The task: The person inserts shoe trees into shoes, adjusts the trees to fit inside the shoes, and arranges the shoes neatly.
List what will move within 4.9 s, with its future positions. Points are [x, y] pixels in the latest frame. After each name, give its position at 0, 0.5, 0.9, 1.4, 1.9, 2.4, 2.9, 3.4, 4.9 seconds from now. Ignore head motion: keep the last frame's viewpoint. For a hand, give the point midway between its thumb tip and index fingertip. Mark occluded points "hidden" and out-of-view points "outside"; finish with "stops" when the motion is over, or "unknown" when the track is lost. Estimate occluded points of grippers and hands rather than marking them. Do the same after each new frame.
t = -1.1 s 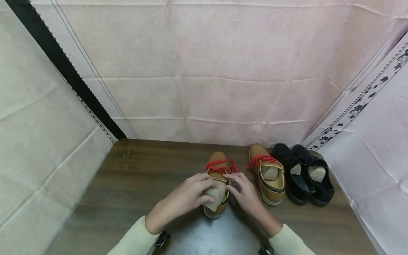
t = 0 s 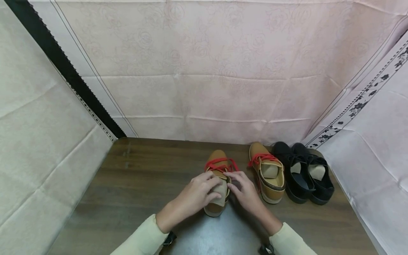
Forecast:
left hand: [222, 191] [222, 187] [221, 183] [222, 182] [222, 181] [218, 179] stops

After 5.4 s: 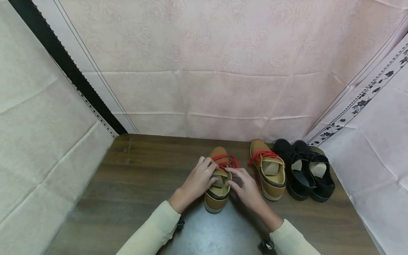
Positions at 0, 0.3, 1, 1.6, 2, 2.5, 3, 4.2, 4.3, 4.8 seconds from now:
tan shoe with red laces: [218, 178] [218, 178] [218, 178] [217, 179] [218, 178] [218, 178] [218, 178] [222, 173] [223, 172] [229, 170]
left hand: [218, 174] [217, 173] [213, 171] [209, 176] [215, 185] [217, 197] [219, 198] [222, 190] [223, 189] [230, 186]
right hand: [225, 175] [225, 176] [226, 177] [226, 175] [232, 177] [240, 178] [246, 178] [252, 174] [253, 174] [257, 175]

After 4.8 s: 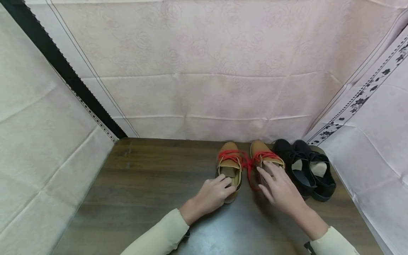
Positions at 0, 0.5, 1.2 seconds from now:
tan shoe with red laces: [229, 171] [235, 169] [241, 168]
left hand: [230, 187] [238, 186] [246, 184]

